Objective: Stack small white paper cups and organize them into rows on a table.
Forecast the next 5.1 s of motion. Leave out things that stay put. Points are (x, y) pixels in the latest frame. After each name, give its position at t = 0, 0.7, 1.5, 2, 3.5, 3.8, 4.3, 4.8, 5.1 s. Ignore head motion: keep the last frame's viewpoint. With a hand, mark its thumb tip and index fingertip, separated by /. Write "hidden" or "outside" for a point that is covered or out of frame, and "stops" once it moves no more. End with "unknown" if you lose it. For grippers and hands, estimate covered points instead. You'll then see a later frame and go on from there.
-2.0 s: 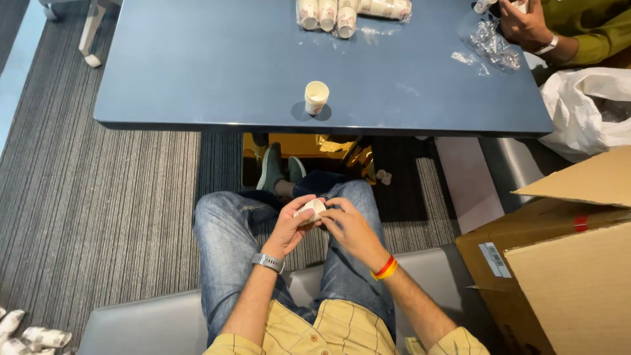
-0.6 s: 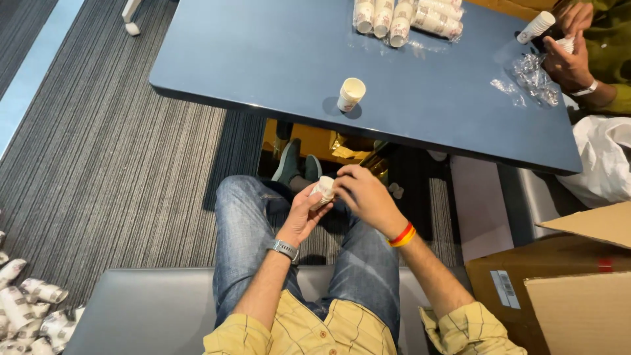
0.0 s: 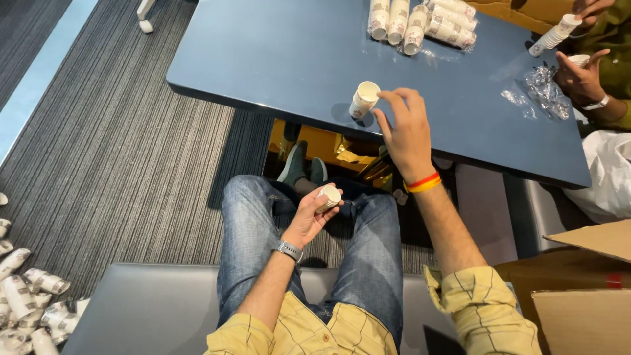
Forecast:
tall stack of paper cups: (363, 102) (363, 102) (363, 102) (363, 102) (363, 102) (363, 102) (364, 93) (336, 197) (331, 208)
small bunch of paper cups: (328, 198) (325, 198) (329, 194) (330, 196) (330, 194) (374, 98) hidden hidden hidden
white paper cup: hidden hidden (331, 188) (368, 87) hidden hidden hidden hidden hidden
left hand: (325, 194)/(333, 183) (324, 193)/(332, 183) (326, 192)/(333, 183) (328, 195)/(335, 183) (325, 190)/(334, 178) (327, 192)/(334, 178) (326, 193)/(334, 179) (303, 190)/(318, 164) (320, 199)/(331, 185)
right hand: (373, 114)/(378, 99) (382, 102)/(389, 94) (341, 198)/(340, 190) (376, 98)/(380, 86) (332, 209)/(331, 193) (378, 115)/(378, 108) (349, 113)/(371, 64) (337, 203)/(330, 183) (339, 209)/(325, 194)

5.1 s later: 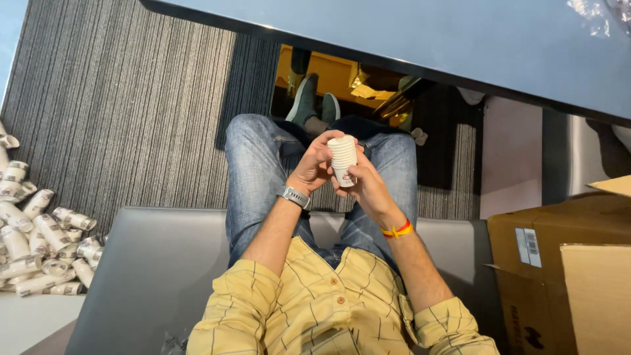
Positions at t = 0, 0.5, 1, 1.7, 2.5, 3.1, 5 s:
tall stack of paper cups: (343, 161) (345, 161) (345, 161) (346, 164) (420, 21) (391, 4) (391, 4)
left hand: (329, 152)/(344, 135) (331, 152)/(346, 136) (332, 153)/(346, 134) (334, 156)/(349, 137) (320, 128)/(341, 116) (318, 129)/(338, 118) (366, 172)/(381, 160)
right hand: (352, 165)/(336, 146) (354, 163)/(338, 146) (354, 159)/(338, 146) (357, 155)/(338, 150) (408, 23)/(434, 3) (526, 16)/outside unknown

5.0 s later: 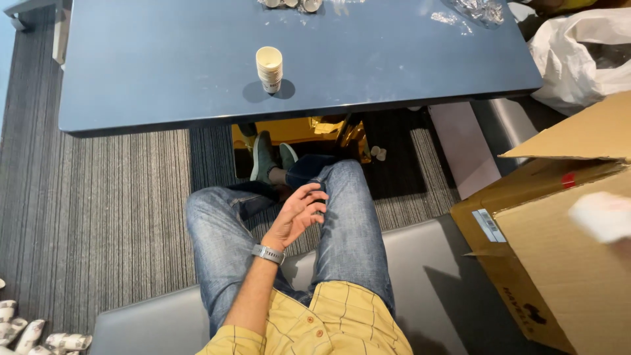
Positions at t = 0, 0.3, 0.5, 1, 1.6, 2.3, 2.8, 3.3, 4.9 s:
tall stack of paper cups: (269, 70) (269, 70) (269, 70) (269, 70) (269, 70) (269, 70) (278, 70) (279, 62) (277, 61)
few nested paper cups: hidden (349, 214) (318, 198) (294, 193) (277, 193) (267, 167) (276, 45) hidden hidden
white paper cup: hidden hidden hidden (303, 187) (296, 157) hidden hidden hidden hidden
left hand: (304, 201)/(319, 185) (322, 234)/(336, 199) (309, 205)/(313, 188) (291, 196)/(297, 181) (281, 192)/(286, 173) (268, 171)/(264, 163) (282, 53)/(273, 46) (290, 79)/(266, 48) (339, 221)/(339, 216)

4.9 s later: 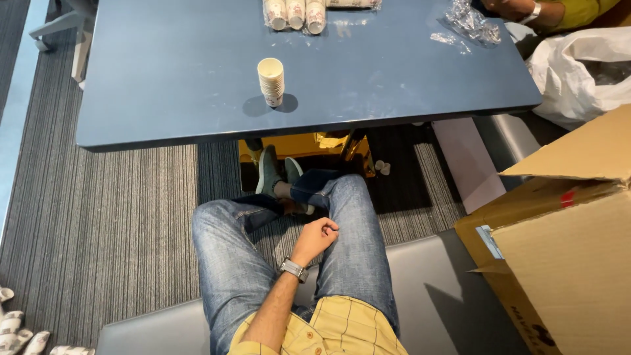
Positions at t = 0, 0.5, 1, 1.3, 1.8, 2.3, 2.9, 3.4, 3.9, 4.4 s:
handful of paper cups: hidden hidden (353, 251) (317, 230) (316, 219) (288, 200) (281, 199) stops
white paper cup: hidden hidden hidden hidden hidden hidden hidden (248, 124) (240, 74) hidden
left hand: (335, 233)/(335, 228) (340, 227)/(339, 222) (330, 221)/(344, 198) (305, 206)/(310, 195) (312, 220)/(313, 203) (282, 199)/(289, 186) (273, 198)/(283, 185) stops

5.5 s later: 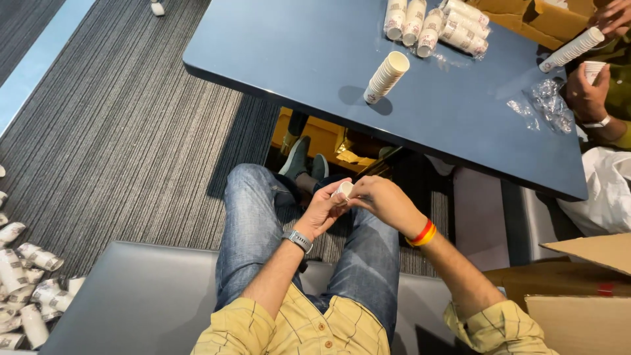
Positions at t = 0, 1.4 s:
right hand: (350, 205)/(350, 197) (374, 141)/(376, 123)

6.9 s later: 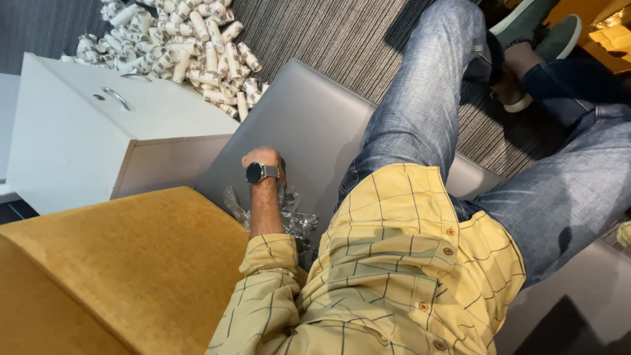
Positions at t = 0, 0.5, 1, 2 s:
tall stack of paper cups: hidden hidden outside (545, 172)
clear plastic sleeve: (284, 195) (283, 175) (509, 140) (504, 158)
left hand: (282, 182)/(270, 168) (281, 160)/(274, 153) (492, 134)/(508, 106) (500, 160)/(516, 136)

